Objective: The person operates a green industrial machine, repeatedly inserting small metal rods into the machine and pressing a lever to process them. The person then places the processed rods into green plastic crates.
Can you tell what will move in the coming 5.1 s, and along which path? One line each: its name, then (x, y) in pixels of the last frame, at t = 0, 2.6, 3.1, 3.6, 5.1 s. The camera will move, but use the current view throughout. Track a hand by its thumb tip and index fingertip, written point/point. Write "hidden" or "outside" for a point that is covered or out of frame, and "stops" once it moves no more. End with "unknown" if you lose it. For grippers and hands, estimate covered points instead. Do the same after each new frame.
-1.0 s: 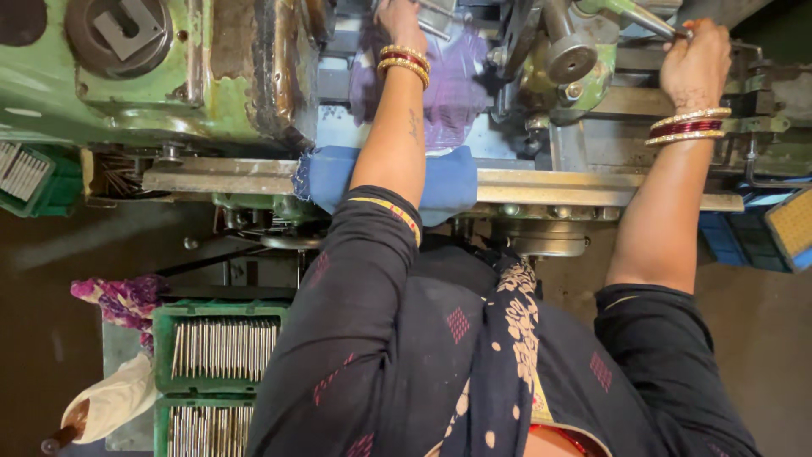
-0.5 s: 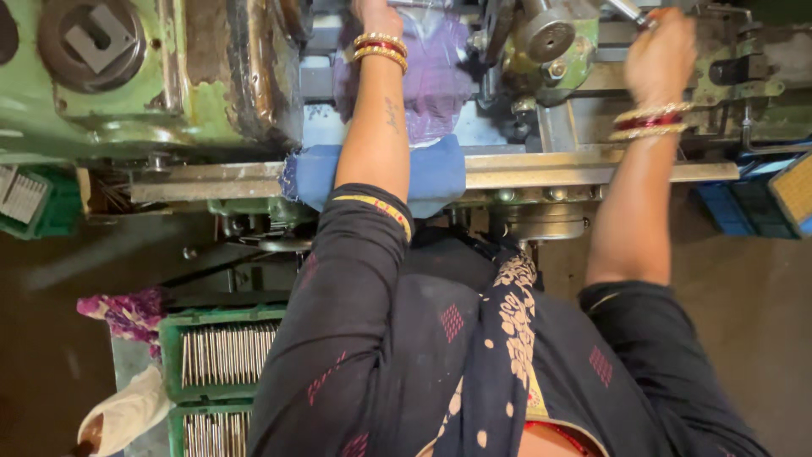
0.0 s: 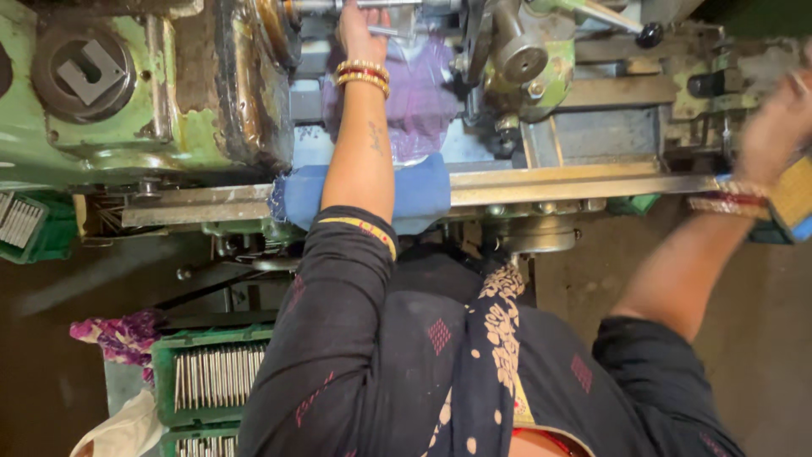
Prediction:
right hand: (778, 80)/(781, 60) (380, 228)/(383, 226) (423, 208)/(423, 204) (371, 210)/(374, 207) (315, 277)/(322, 293)

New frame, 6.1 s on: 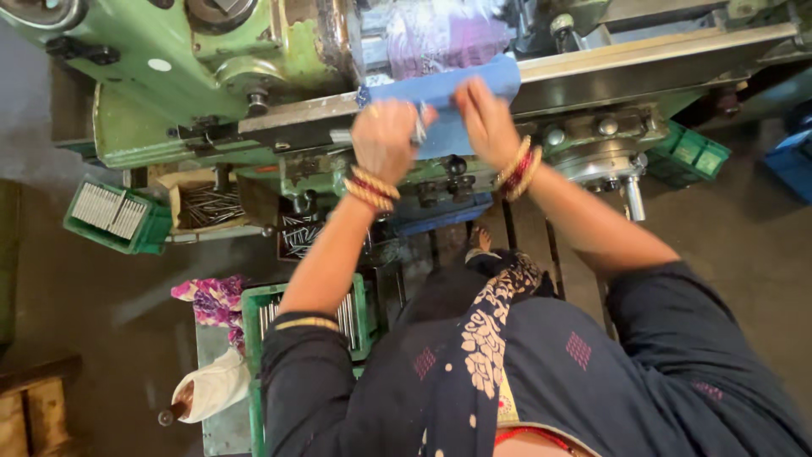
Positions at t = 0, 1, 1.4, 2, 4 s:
small metal rod: (384, 129) (342, 77) (343, 76) (346, 74) outside
left hand: (431, 114)/(407, 125) (375, 49)/(359, 55) (375, 47)/(357, 55) (370, 54)/(363, 47) outside
right hand: (460, 95)/(458, 103) (479, 16)/(487, 10) (481, 18)/(489, 15) (484, 12)/(490, 9) outside

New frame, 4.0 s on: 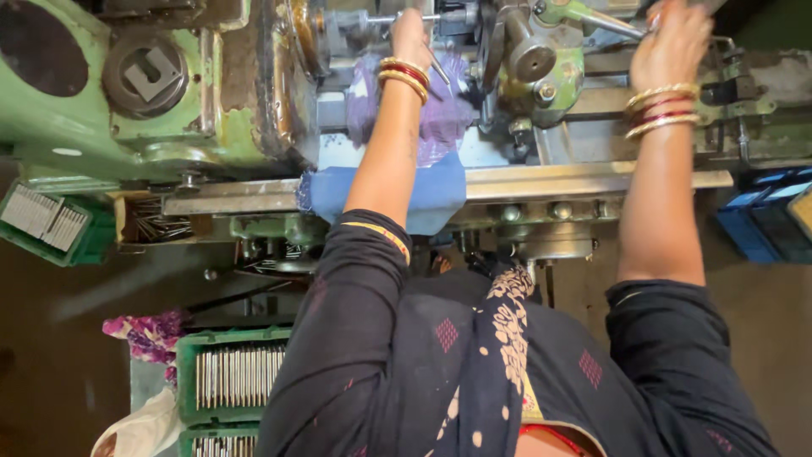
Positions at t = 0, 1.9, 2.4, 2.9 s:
small metal rod: (403, 18) hidden hidden (427, 40)
small metal rod: (434, 62) hidden hidden (400, 18)
right hand: (654, 28)/(659, 3) (657, 32)/(656, 20) unknown

